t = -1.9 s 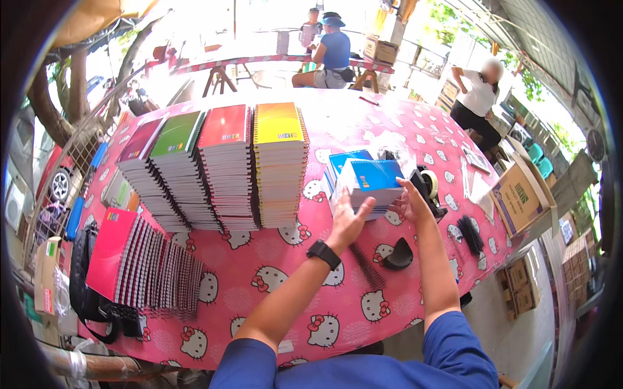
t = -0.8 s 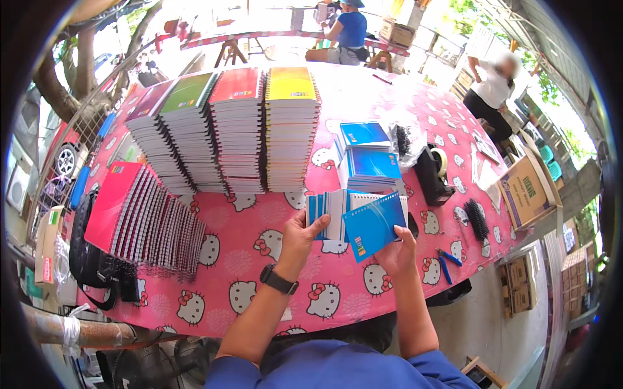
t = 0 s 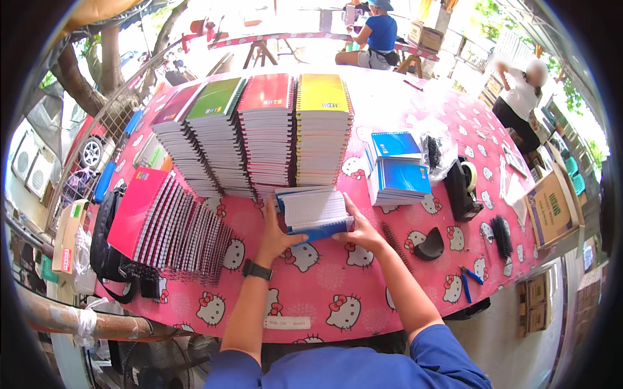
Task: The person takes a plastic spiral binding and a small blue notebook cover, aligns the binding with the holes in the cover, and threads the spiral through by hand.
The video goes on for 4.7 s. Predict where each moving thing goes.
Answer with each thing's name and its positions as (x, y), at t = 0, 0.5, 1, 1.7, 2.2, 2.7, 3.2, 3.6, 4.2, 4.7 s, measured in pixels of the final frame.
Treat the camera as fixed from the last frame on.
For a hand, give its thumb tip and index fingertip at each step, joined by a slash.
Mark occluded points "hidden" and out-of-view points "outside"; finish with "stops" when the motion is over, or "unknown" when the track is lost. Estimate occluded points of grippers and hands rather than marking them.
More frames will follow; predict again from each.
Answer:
stack of small blue notebooks: (313, 213) (307, 211) (298, 210) (303, 210) stops
few small blue notebooks: (404, 177) (404, 177) (404, 177) (399, 175) (413, 180) (407, 198) (319, 228) (314, 234) hidden hidden
left hand: (306, 238)/(272, 192) (297, 237)/(260, 201) (294, 226)/(251, 197) (379, 203)/(365, 175) (381, 213)/(386, 179) (364, 207)/(362, 197) (284, 244)/(277, 230) (305, 241)/(271, 213) (344, 247)/(321, 213) (363, 177)/(361, 185)
right hand: (333, 239)/(341, 194) (328, 238)/(334, 196) (319, 232)/(314, 198) (416, 174)/(415, 173) (429, 180)/(429, 182) (438, 198)/(436, 190) (313, 250)/(297, 240) (324, 243)/(339, 205) (430, 184)/(427, 179) (416, 179)/(410, 180)

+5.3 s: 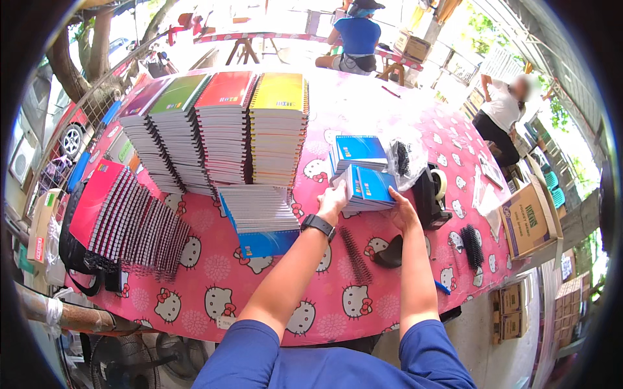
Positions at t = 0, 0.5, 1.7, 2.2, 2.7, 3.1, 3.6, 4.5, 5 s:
stack of small blue notebooks: (368, 189) (385, 198) (269, 252) stops
small blue notebook: hidden hidden hidden hidden hidden hidden (286, 273) (284, 290) (282, 297)
black spiral coil: hidden hidden hidden hidden hidden hidden hidden (313, 290) (331, 298)
left hand: (341, 181)/(332, 191) (391, 209)/(351, 192) (242, 269)/(212, 238) (201, 256)/(202, 247) (202, 264)/(202, 256) (286, 282)/(286, 270) (277, 270)/(281, 265) (293, 293)/(296, 285) (301, 302)/(303, 295)
right hand: (389, 187)/(380, 188) (408, 206)/(395, 203) (348, 266)/(347, 248) outside (382, 227)/(382, 231) (423, 261)/(423, 257) (444, 245)/(447, 240) (315, 297)/(320, 278) (323, 300)/(324, 290)

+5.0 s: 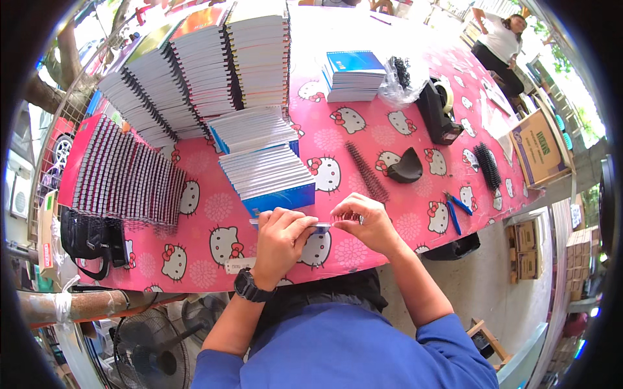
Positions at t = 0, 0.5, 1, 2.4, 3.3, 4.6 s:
small blue notebook: (290, 226) (282, 224) (275, 228) (272, 226) (293, 219) (291, 223)
right hand: (336, 224)/(335, 211) (327, 217)/(328, 207) (349, 136)/(348, 115) (365, 137)/(358, 128) (349, 206)/(344, 188) (340, 227)/(330, 206)

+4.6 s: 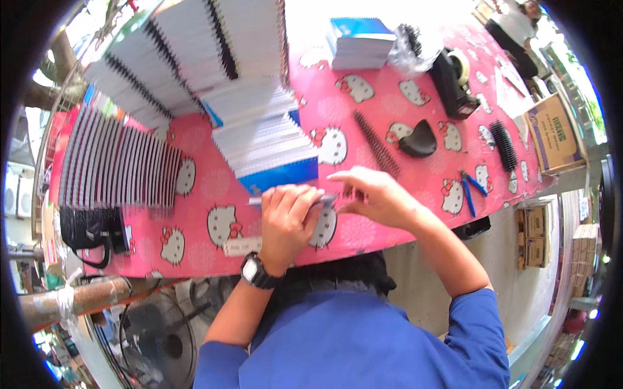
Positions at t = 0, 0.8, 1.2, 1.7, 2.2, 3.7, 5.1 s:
small blue notebook: (291, 201) (298, 220) (303, 203) (304, 202) (288, 208) stops
black spiral coil: (341, 198) (353, 230) (363, 204) hidden hidden hidden (339, 206)
left hand: (317, 203)/(319, 194) (270, 244)/(265, 228) (290, 211)/(278, 200) (291, 212)/(277, 205) (283, 214)/(256, 191) (257, 203)/(255, 198) (318, 212)/(318, 199)
right hand: (345, 205)/(335, 182) (349, 240)/(347, 230) (352, 208)/(359, 199) (354, 190)/(352, 158) (417, 122)/(426, 97) (318, 202)/(318, 193) (336, 216)/(327, 187)

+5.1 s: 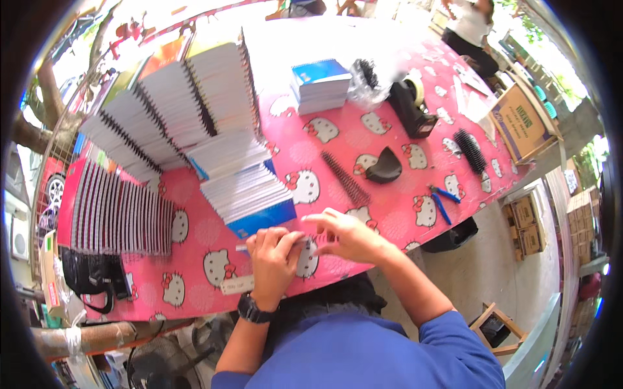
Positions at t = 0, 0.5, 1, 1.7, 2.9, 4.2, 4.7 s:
small blue notebook: (273, 245) (273, 247) (270, 251) (282, 264) (287, 249) (303, 258) (290, 270)
black spiral coil: (319, 237) (337, 252) (332, 264) (299, 273) (300, 252) (301, 247) (287, 258)
black curved tool: (385, 166) (379, 170) (363, 204) (319, 256) (304, 245) (319, 219) (319, 219)
left hand: (302, 246)/(300, 233) (314, 255)/(306, 244) (293, 261)/(284, 253) (300, 273)/(294, 255) (274, 249)/(268, 230) (299, 252)/(293, 242) (291, 261)/(281, 254)
right hand: (318, 246)/(307, 222) (373, 179)/(377, 147) (363, 221)/(348, 199) (320, 267)/(310, 254) (317, 250)/(300, 240) (302, 253)/(300, 237) (290, 262)/(288, 250)

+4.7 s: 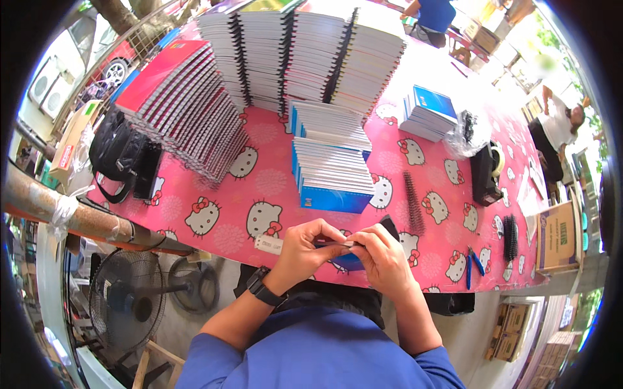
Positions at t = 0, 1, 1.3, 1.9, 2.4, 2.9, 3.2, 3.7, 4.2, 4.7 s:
small blue notebook: (345, 256) (261, 186) stops
black spiral coil: (345, 244) (278, 163) (278, 163) (278, 163) (278, 163) (278, 163) (278, 163) (278, 163) (278, 163) hidden
black curved tool: (388, 228) (453, 238) (447, 233) (455, 238) stops
small blue notebook: hidden hidden (345, 196) (329, 226) (342, 228) (345, 229) (344, 229) (344, 229) (345, 232) (350, 233)
black spiral coil: hidden hidden hidden hidden (409, 196) (437, 216) (394, 243) (393, 246) (387, 253) (389, 257)
left hand: (344, 249)/(340, 238) (317, 206)/(323, 184) (338, 192)/(346, 185) (322, 229)/(313, 217) (347, 239)/(358, 234) (359, 240)/(364, 232) (359, 239)/(365, 232) (359, 238)/(363, 233) (371, 250)/(374, 239) (375, 251)/(381, 243)
right hand: (348, 249)/(353, 238) (446, 229)/(464, 220) (436, 222)/(447, 211) (356, 223)/(360, 215) (402, 199)/(409, 193) (442, 203)/(441, 191) (389, 247)/(390, 234) (391, 247)/(389, 236) (456, 183)/(465, 162) (525, 132)/(548, 131)

